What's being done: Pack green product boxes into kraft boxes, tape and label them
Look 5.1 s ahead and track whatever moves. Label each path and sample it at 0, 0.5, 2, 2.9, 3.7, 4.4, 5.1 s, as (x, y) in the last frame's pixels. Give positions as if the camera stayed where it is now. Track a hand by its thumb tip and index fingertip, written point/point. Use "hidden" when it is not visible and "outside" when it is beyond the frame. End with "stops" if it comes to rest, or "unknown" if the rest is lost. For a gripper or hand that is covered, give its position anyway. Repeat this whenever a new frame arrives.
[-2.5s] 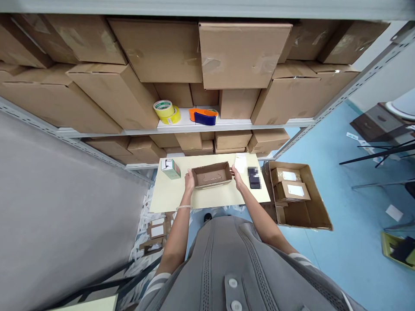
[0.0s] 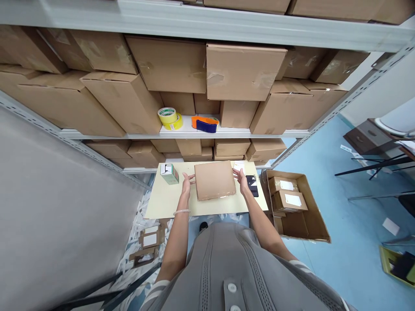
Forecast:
left hand: (184, 172)/(196, 176) (180, 173)/(191, 177) (185, 174)/(192, 181) (196, 168)/(196, 174) (195, 167)/(195, 173) (193, 178)/(197, 181) (242, 188)/(239, 180)
right hand: (242, 168)/(232, 170) (244, 169)/(238, 170) (236, 172)/(231, 173) (228, 166)/(225, 172) (230, 166)/(226, 172) unknown

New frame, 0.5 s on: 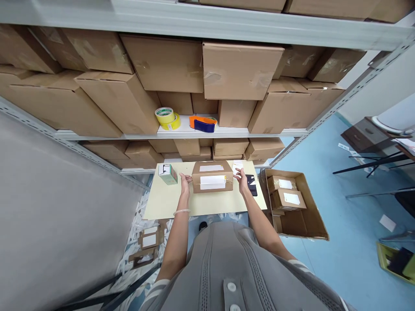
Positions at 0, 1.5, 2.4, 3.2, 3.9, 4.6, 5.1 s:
small kraft box with white labels: (213, 177) (211, 183) (211, 178) (211, 178) (212, 188) (219, 176) (227, 177)
left hand: (179, 173)/(189, 177) (183, 174)/(190, 181) (194, 168)/(194, 174) (193, 167)/(194, 173) (191, 178)/(195, 181) (241, 188)/(237, 180) (252, 195)/(247, 182)
right hand: (243, 168)/(236, 170) (234, 171)/(229, 173) (227, 165)/(223, 171) (229, 166)/(225, 172) unknown

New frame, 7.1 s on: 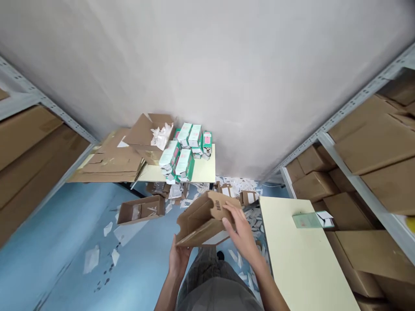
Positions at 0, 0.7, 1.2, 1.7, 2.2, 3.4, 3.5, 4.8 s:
small kraft box with white labels: (206, 220) (187, 150) (188, 155) (192, 160) (190, 158) (186, 154) stops
bunch of white paper strips: hidden hidden hidden hidden (161, 137) (187, 154) (185, 154) (183, 153)
right hand: (225, 220)/(222, 206) (203, 153)/(209, 153) (206, 158)/(214, 157) (207, 158)/(214, 158) (205, 155)/(212, 156) (202, 152)/(208, 152) stops

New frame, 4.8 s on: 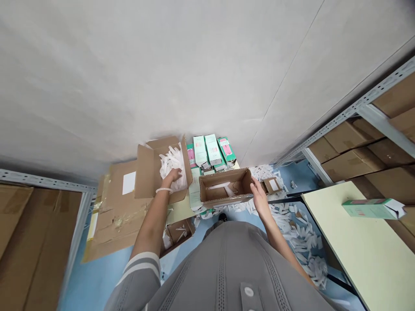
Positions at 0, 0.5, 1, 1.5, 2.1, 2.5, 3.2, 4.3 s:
bunch of white paper strips: hidden (170, 151) (230, 173) (220, 188) (220, 188) (220, 188) (220, 188) hidden
large bunch of white paper strips: hidden hidden hidden hidden hidden (166, 164) (195, 145) (225, 187)

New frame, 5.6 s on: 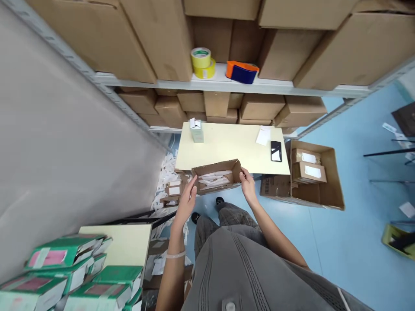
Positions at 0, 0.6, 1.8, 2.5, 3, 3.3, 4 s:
small kraft box with white labels: (217, 176) (239, 163) (227, 140) (227, 139) (228, 138) (226, 137) (225, 141)
green product box with pink picture: (196, 130) (196, 130) (197, 127) (188, 134) (209, 130) (225, 133) (227, 143)
left hand: (196, 189)/(196, 177) (221, 161)/(223, 158) (203, 123)/(195, 115) (179, 125)/(171, 123) (192, 118)/(185, 117) (216, 122)/(208, 119) (225, 138)/(218, 133)
right hand: (241, 173)/(238, 167) (257, 167)/(258, 163) (244, 139)/(244, 137) (244, 139)/(243, 137) (245, 133)/(243, 136) (247, 131)/(242, 135) (243, 140)/(242, 136)

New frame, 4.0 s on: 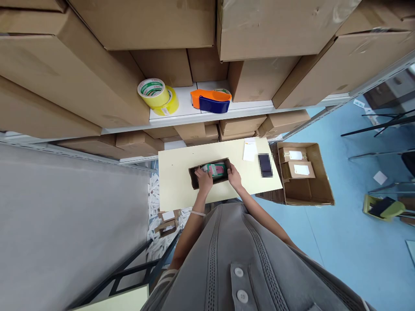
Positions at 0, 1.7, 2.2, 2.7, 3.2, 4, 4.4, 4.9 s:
right hand: (229, 169)/(228, 163) (230, 169)/(228, 163) (230, 172)/(229, 166) (228, 176)/(230, 166) (220, 179)/(223, 167) (213, 152)/(218, 152) (213, 153)/(218, 154) (218, 163)/(218, 159)

